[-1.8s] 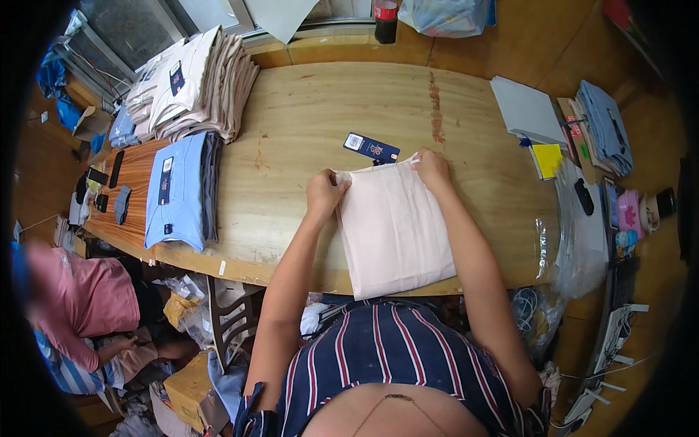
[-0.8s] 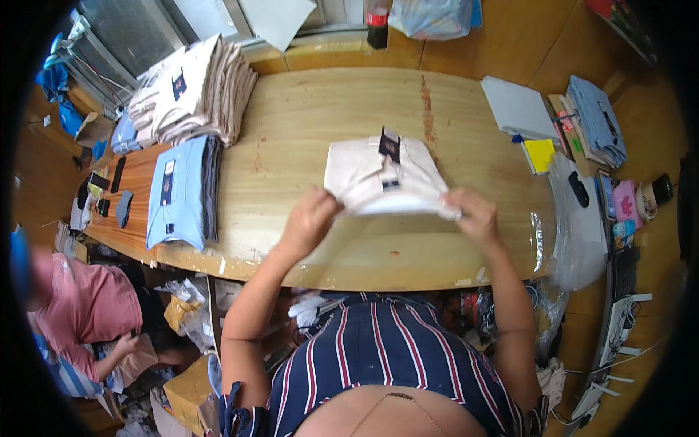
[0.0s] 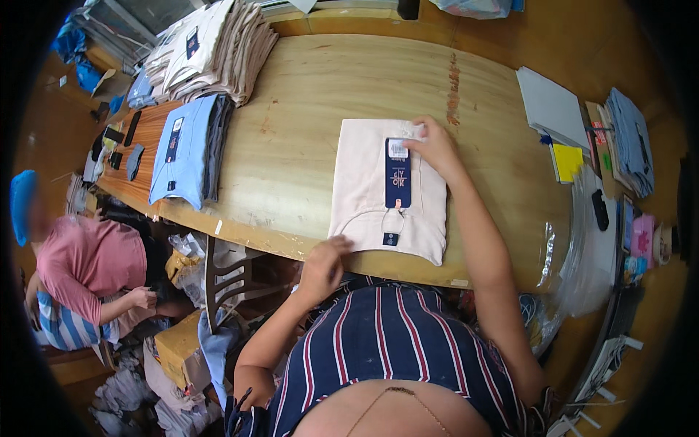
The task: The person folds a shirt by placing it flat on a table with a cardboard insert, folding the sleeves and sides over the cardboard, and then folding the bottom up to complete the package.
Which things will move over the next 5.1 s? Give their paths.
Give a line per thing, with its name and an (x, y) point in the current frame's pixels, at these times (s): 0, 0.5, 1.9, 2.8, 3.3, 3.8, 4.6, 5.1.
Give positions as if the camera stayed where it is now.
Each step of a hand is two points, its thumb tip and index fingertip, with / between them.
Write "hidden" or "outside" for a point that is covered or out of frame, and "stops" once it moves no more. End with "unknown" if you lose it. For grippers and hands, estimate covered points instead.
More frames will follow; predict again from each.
folded pale pink shirt with navy tag: (390, 190) (395, 196) (180, 151) stops
pale pink long-sleeved blouse: hidden hidden (451, 431) (451, 431) outside outside (458, 421) (471, 435)
left hand: (340, 262)/(347, 249) (360, 232)/(346, 221) (237, 222)/(260, 173) (427, 307)/(455, 267) (380, 319)/(401, 319) (419, 340)/(433, 344) (300, 161)/(292, 140) (425, 382)/(467, 382)
right hand: (406, 141)/(418, 125) (435, 213)/(427, 205) outside outside outside outside outside outside

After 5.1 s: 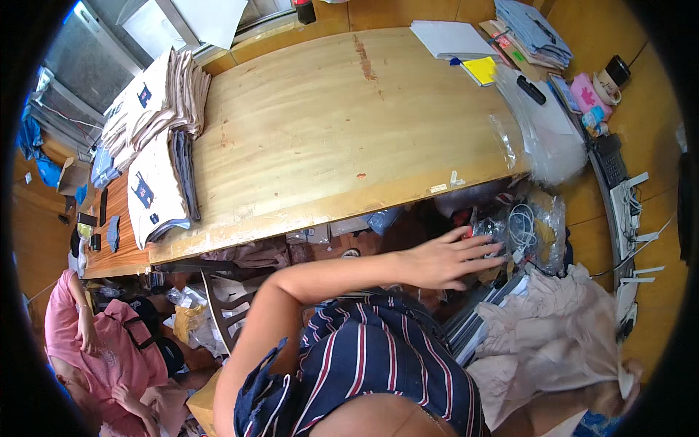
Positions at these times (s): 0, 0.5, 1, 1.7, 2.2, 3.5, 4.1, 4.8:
pale pink long-sleeved blouse: (546, 344) (521, 269) (495, 235) (348, 143) (364, 143) (362, 143) (366, 113) (346, 119)
left hand: (461, 290)/(499, 260) (446, 266)/(455, 258) (409, 261)/(403, 248) (239, 185)/(235, 180) (291, 152)/(280, 131) (281, 127)/(282, 128) (322, 132)/(321, 130) (338, 132)/(327, 126)
right hand: (617, 357)/(621, 353) (645, 293)/(658, 273) (600, 197)/(599, 187) (389, 106)/(395, 90) (457, 106)/(457, 96) (323, 143)/(318, 139) (338, 118)/(335, 113) (333, 110)/(329, 107)

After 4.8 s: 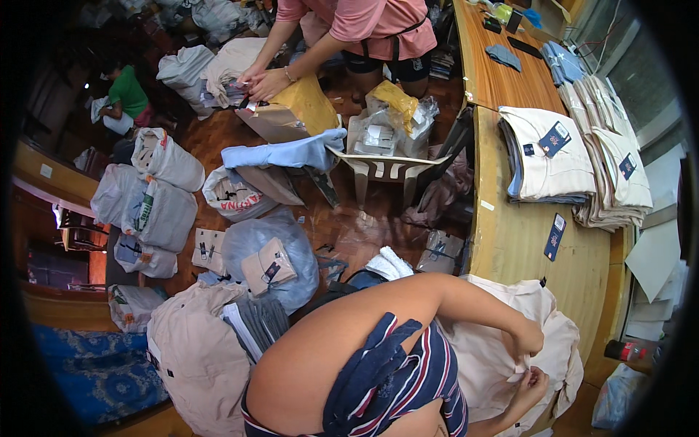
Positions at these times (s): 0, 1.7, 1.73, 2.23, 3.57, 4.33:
pale pink long-sleeved blouse: (513, 355) (511, 386) (512, 386) (513, 387) (532, 413) hidden
left hand: (510, 365)/(519, 354) (536, 339)/(541, 335) (537, 341)/(543, 337) (539, 342)/(546, 339) (645, 238)/(641, 238) unknown

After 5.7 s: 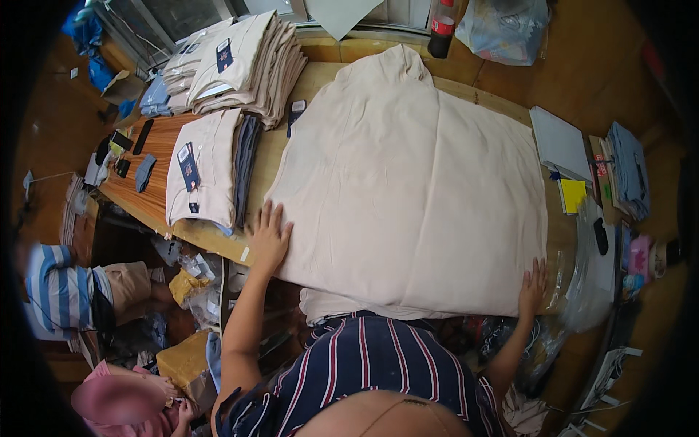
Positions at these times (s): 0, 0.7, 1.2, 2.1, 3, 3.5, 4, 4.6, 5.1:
pale pink long-sleeved blouse: (410, 197) (418, 196) (420, 194) (420, 194) (420, 194) (419, 203) (417, 198) (409, 226) (398, 229)
grey cardboard insert sheet: (560, 142) (560, 142) (563, 147) (347, 174) (317, 181) (346, 164) (320, 216) stops
left hand: (292, 223)/(281, 204) (301, 158)/(297, 137) (247, 212)/(243, 210) (268, 222)/(263, 210) (308, 238)/(299, 217) (309, 159)/(309, 155) (339, 82)/(340, 82) (292, 232)/(299, 205) (298, 232)/(302, 211)
right hand: (526, 272)/(535, 258) (517, 179)/(520, 172) (535, 160)/(547, 162) (407, 217)/(414, 192) (380, 224)/(395, 197) (523, 154)/(522, 146) (543, 138)/(542, 138) (550, 265)/(551, 259) (395, 117)/(401, 107)

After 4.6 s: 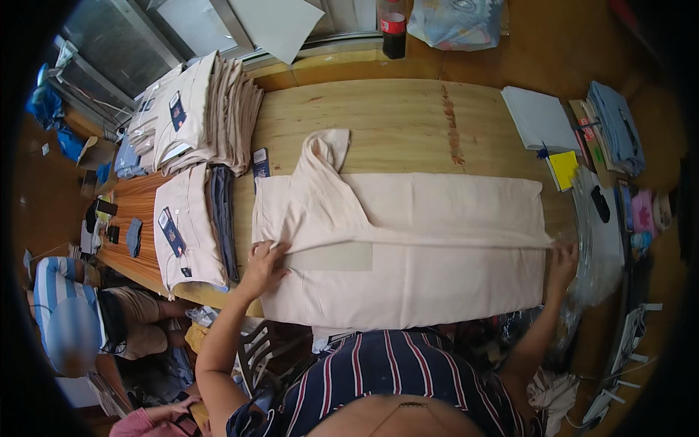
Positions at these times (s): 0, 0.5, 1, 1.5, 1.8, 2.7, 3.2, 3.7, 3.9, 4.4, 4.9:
pale pink long-sleeved blouse: (402, 243) (391, 247) (381, 254) (391, 254) (403, 243) (415, 237) (411, 268) (406, 249) (410, 249) (392, 256) (385, 264)
left hand: (286, 273)/(287, 246) (292, 273)/(291, 252) (294, 270)/(275, 236) (274, 254)/(279, 214) (294, 212)/(287, 188) (238, 294)/(227, 288) (273, 387)/(276, 358) (275, 216)/(282, 217) (290, 215)/(275, 204) (318, 266)/(315, 245) (280, 295)/(263, 271)
right hand: (553, 251)/(553, 244) (366, 132)/(370, 119) (358, 149)/(362, 147) (405, 266)/(395, 250) (466, 208)/(465, 192) (549, 280)/(555, 263) (550, 324)/(548, 315) (536, 204)/(538, 209) (535, 205)/(541, 204) (423, 248)/(418, 232) (292, 257)/(287, 245)

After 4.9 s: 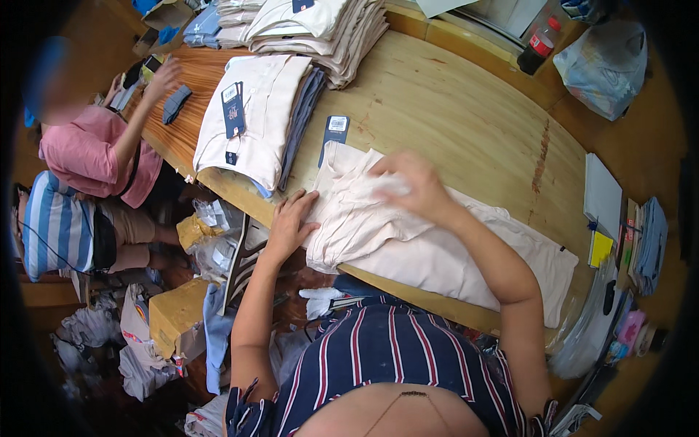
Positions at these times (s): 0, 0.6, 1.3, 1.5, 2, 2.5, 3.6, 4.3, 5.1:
pale pink long-sleeved blouse: (431, 243) (427, 228) (444, 238) (448, 241) (462, 249) (456, 250) (474, 249) (484, 254) (472, 255)
left hand: (318, 225)/(314, 193) (321, 221)/(318, 192) (315, 223)/(306, 175) (310, 217)/(309, 172) (350, 237)/(358, 200) (430, 265)/(431, 251) (476, 267)/(478, 265) (473, 281)/(484, 277) (381, 225)/(396, 190)
right hand: (371, 193)/(372, 179) (474, 96)/(477, 99) (566, 172)/(569, 141) (540, 260)/(543, 241) (529, 270)/(541, 257) (497, 292)/(503, 280) (485, 293)/(494, 284) (491, 277)/(498, 273) (549, 279)/(554, 274)

